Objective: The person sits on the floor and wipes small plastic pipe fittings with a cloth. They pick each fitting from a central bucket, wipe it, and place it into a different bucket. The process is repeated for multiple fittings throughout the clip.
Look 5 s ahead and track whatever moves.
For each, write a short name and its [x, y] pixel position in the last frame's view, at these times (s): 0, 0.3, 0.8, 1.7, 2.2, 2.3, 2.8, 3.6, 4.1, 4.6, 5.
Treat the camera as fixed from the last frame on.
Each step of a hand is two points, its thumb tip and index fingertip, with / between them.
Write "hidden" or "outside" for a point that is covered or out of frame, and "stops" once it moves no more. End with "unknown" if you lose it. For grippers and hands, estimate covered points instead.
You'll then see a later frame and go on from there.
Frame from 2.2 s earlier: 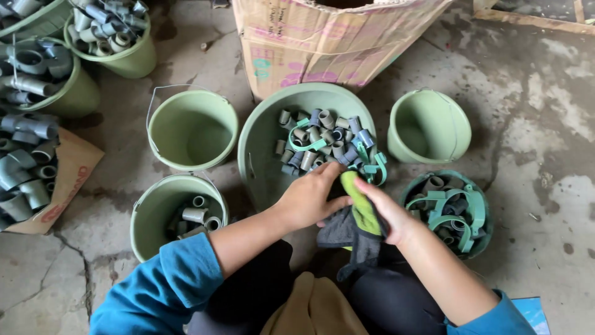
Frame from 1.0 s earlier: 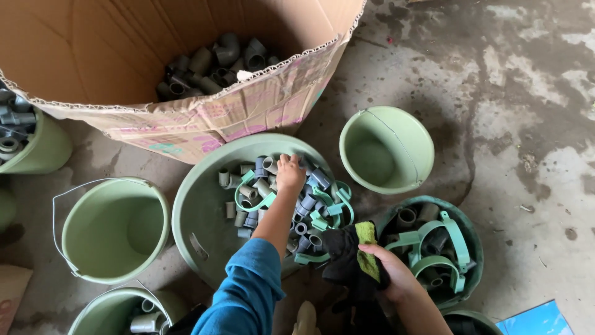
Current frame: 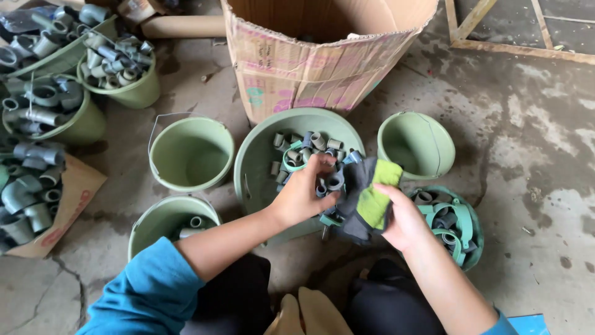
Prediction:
green and dark grey cloth: [371, 197] [337, 203] [336, 202] [340, 193] [321, 204] [324, 212] [335, 245] [329, 230] [334, 207] [347, 185] [344, 196]
blue-grey pipe fitting: [332, 182] [321, 194] [305, 194] [318, 190] [306, 186] [306, 188] hidden hidden [299, 174] [309, 181] [307, 187]
left hand: [335, 195]/[330, 162] [333, 202]/[335, 177] [317, 194]/[317, 184] [325, 187]/[320, 202] [314, 183]/[309, 200] [315, 187]/[308, 190] [317, 203]/[310, 203] [315, 190]/[308, 192] [317, 191]/[314, 158] [313, 194]/[314, 149] [311, 186]/[322, 179]
right hand: [373, 181]/[365, 183] [343, 161]/[326, 166] [381, 171]/[331, 163] [344, 170]/[344, 169] [311, 207]/[316, 172] [314, 209]/[316, 177] [316, 234]/[323, 234] [326, 201]/[317, 206] [339, 165]/[324, 174] [361, 180]/[343, 152] [349, 159]/[341, 156]

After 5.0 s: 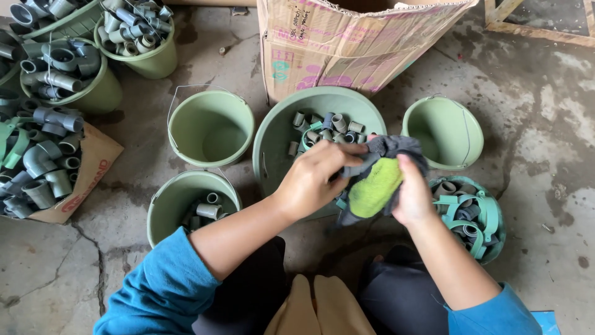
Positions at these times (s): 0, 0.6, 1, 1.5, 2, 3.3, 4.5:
green and dark grey cloth: [379, 180] [373, 187] [375, 185] [369, 186] [390, 194] [378, 216] [370, 196]
blue-grey pipe fitting: [351, 167] [367, 164] [362, 170] [354, 168] [356, 150] [366, 181] [349, 170]
left hand: [350, 167]/[364, 160] [356, 165]/[363, 163] [368, 182]/[360, 162] [356, 169]/[353, 171] [345, 156]/[349, 147] [369, 190]/[361, 191] [366, 183]/[365, 156]
right hand: [390, 141]/[378, 137] [449, 162]/[372, 134] [378, 159]/[375, 153] [372, 173]/[377, 163] [406, 156]/[389, 154] [385, 159]/[370, 170] [370, 172]/[379, 164]

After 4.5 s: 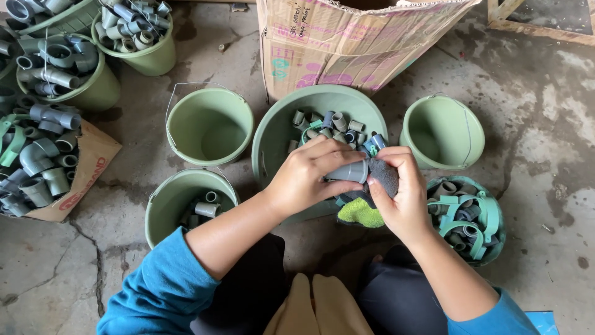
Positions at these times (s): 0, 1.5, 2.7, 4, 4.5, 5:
green and dark grey cloth: [370, 197] [382, 195] [358, 189] [213, 212] [262, 168] [366, 174]
blue-grey pipe fitting: [349, 171] [342, 177] [223, 179] [192, 208] hidden hidden
left hand: [366, 184]/[365, 157] [341, 149]/[345, 170] [228, 189]/[219, 158] [197, 211]/[187, 204] [228, 179]/[228, 172] [332, 152]/[333, 143]
right hand: [370, 173]/[379, 165] [378, 192]/[377, 186] [348, 138]/[333, 154] [180, 197]/[197, 192] [236, 152]/[245, 154] [366, 157]/[363, 163]

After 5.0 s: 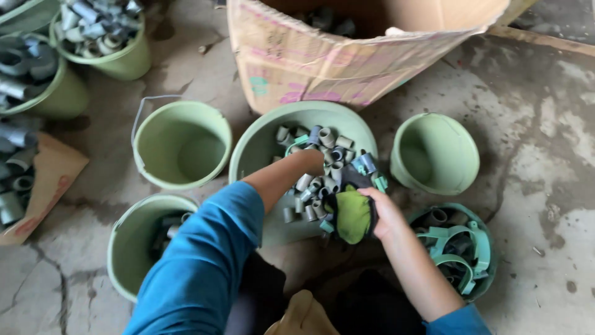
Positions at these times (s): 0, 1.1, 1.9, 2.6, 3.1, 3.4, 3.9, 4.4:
green and dark grey cloth: [352, 209] [360, 206] [346, 240] [357, 313] [332, 226] [307, 240] [362, 320] [334, 231]
beige-grey threaded pipe adapter: [327, 138] [327, 154] [301, 225] hidden hidden hidden [332, 320] [336, 300]
left hand: [319, 173]/[320, 161] [325, 153]/[319, 150] [307, 222]/[307, 200] outside/[326, 306] [323, 197]/[325, 201] [303, 195]/[310, 208] [321, 318]/[333, 283] [326, 200]/[322, 204]
right hand: [353, 191]/[350, 195] [368, 189]/[366, 192] [380, 209]/[348, 201] [322, 318]/[319, 273] [329, 244]/[340, 209] [284, 264]/[295, 233] [345, 322]/[335, 290] [329, 248]/[339, 217]

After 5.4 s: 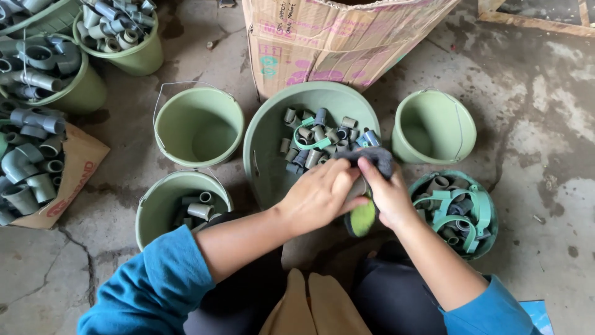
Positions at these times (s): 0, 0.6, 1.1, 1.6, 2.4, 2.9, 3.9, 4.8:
green and dark grey cloth: [364, 191] [347, 175] [353, 189] [373, 237] [376, 192] [374, 192] [375, 183] [377, 193]
beige-grey threaded pipe adapter: [357, 187] [331, 179] [336, 173] [359, 183] [352, 177] [358, 164] [334, 149] [340, 180]
left hand: [366, 200]/[353, 174] [329, 154]/[326, 186] [332, 148]/[334, 152] [350, 199]/[355, 162] [340, 162]/[341, 174] [352, 176]/[350, 146] [339, 161]/[340, 130] [334, 150]/[334, 182]
right hand: [362, 159]/[359, 150] [332, 175]/[341, 162] [340, 170]/[350, 158] [396, 136]/[361, 147] [349, 195]/[369, 179] [368, 170]/[383, 150] [372, 143]/[376, 146] [345, 199]/[365, 188]

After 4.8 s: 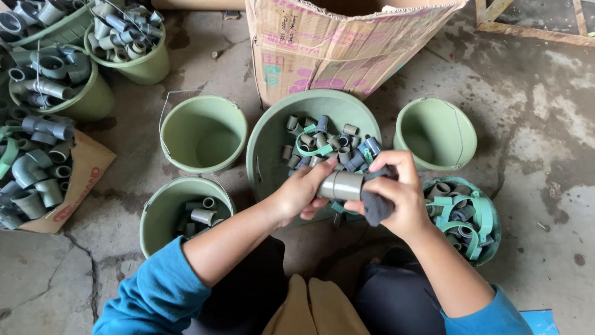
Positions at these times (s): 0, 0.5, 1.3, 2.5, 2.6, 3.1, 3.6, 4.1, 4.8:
green and dark grey cloth: [377, 197] [369, 203] [364, 226] [191, 202] [186, 210] [197, 210] [209, 191] [366, 189] [395, 189]
beige-grey threaded pipe adapter: [341, 185] [346, 171] [360, 189] [172, 234] [178, 237] [186, 221] [182, 211] stops
left hand: [335, 155]/[335, 187] [346, 179]/[325, 158] [360, 208]/[368, 172] [169, 237]/[152, 235] [174, 235]/[158, 235] [183, 224]/[169, 218] [194, 215]/[191, 209] [283, 191]/[286, 178] [335, 156]/[334, 149]
right hand: [346, 204]/[366, 193] [355, 161]/[360, 166] [379, 146]/[363, 167] [162, 189]/[177, 185] [154, 210]/[174, 196] [166, 207]/[186, 197] [181, 177]/[193, 162] [359, 185]/[361, 177] [400, 176]/[394, 180]

